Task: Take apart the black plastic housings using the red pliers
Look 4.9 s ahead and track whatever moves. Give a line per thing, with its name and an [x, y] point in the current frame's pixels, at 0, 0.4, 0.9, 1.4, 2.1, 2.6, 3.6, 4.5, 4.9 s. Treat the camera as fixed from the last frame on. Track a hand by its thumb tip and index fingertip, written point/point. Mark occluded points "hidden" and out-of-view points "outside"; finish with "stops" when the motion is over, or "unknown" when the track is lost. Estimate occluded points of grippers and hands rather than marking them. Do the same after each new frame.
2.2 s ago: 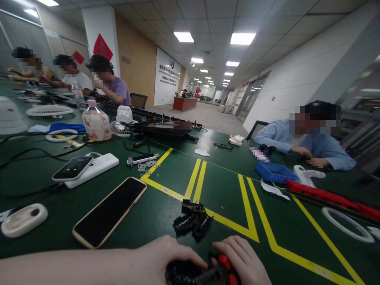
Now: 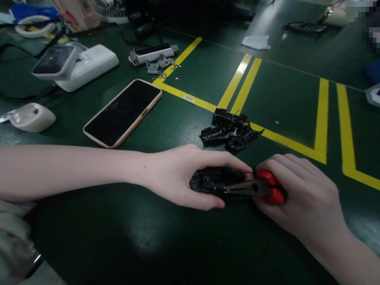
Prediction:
left hand: [226, 212]/[257, 176] [227, 210]/[248, 178] [225, 206]/[237, 182] [223, 208]/[238, 183] [221, 208]/[236, 182] [225, 207]/[238, 183] [224, 214]/[237, 186] [226, 217]/[241, 187] [226, 213]/[243, 186]

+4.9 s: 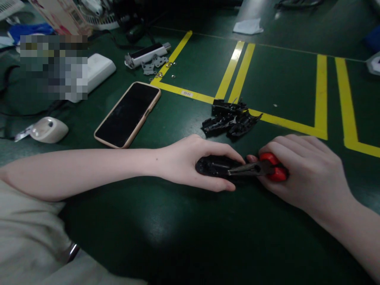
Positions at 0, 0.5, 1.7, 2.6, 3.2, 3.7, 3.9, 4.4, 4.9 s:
right hand: [252, 160]/[264, 161] [256, 160]/[263, 161] [254, 163]/[262, 159] [253, 161]/[264, 162] [250, 178]/[261, 158] [271, 171]/[267, 153] [274, 169]/[269, 153] [270, 165]/[265, 155] [275, 160]/[265, 150]

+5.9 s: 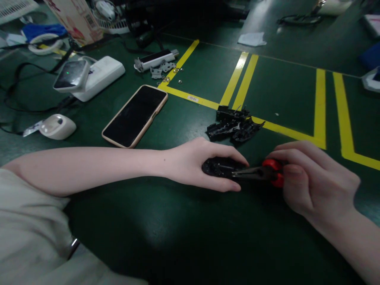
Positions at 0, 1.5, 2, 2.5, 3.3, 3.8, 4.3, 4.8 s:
red-handled needle-nose pliers: [273, 172] [273, 170] [297, 181] [291, 182] [275, 174] [268, 176] [266, 177] [267, 179]
black plastic housing: [224, 169] [223, 173] [226, 162] [225, 159] [227, 174] [226, 177] stops
left hand: [238, 192]/[250, 170] [241, 204]/[244, 178] [239, 188]/[270, 164] [241, 183]/[264, 156] [240, 197]/[255, 169] [236, 198]/[254, 173] [233, 196]/[252, 173] [237, 203]/[254, 177]
right hand: [283, 163]/[270, 161] [286, 159]/[271, 158] [327, 179]/[288, 162] [316, 178]/[285, 163] [284, 166]/[270, 159] [269, 167]/[265, 164] [270, 167]/[263, 167] [271, 166]/[261, 169]

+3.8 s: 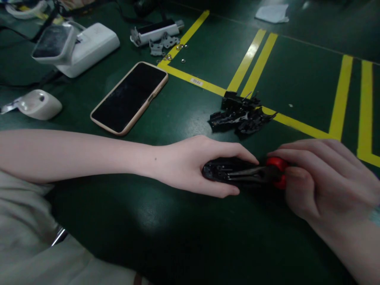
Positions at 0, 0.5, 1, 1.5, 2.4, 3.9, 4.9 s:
red-handled needle-nose pliers: [275, 173] [273, 174] [273, 176] [274, 175] [274, 179] [267, 181] [267, 189]
black plastic housing: [227, 171] [226, 171] [227, 173] [226, 174] [225, 177] [223, 180] [223, 184]
left hand: [237, 196]/[260, 168] [234, 193]/[258, 168] [238, 201]/[260, 173] [239, 205]/[260, 177] [234, 200]/[255, 175] [224, 208]/[277, 160] [202, 210]/[270, 175]
right hand: [278, 163]/[273, 159] [279, 163]/[270, 162] [281, 162]/[268, 164] [282, 160]/[268, 163] [279, 171]/[271, 165] [269, 167]/[270, 171] [265, 174]/[267, 174]

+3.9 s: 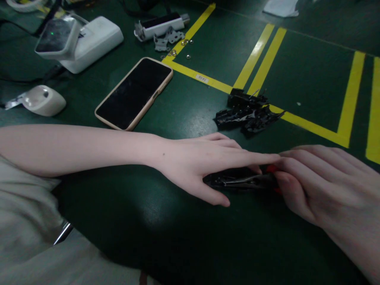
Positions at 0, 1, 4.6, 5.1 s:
red-handled needle-nose pliers: [274, 180] [274, 189] hidden hidden
left hand: [231, 208]/[287, 160] [208, 210]/[279, 176] [220, 221]/[268, 171] [223, 205]/[270, 168]
right hand: [277, 167]/[277, 171] [273, 174]/[274, 174] unknown

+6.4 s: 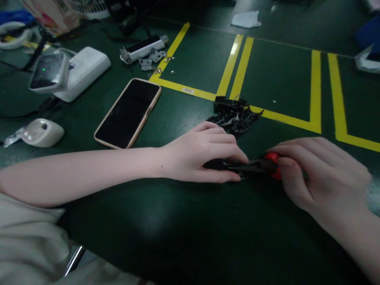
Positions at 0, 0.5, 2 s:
red-handled needle-nose pliers: [271, 165] [263, 174] hidden
black plastic housing: [223, 165] [238, 177] [246, 217]
left hand: [241, 179]/[245, 166] [248, 189]/[263, 161] [282, 244]/[277, 214]
right hand: [276, 155]/[271, 154] [256, 173]/[269, 160] unknown

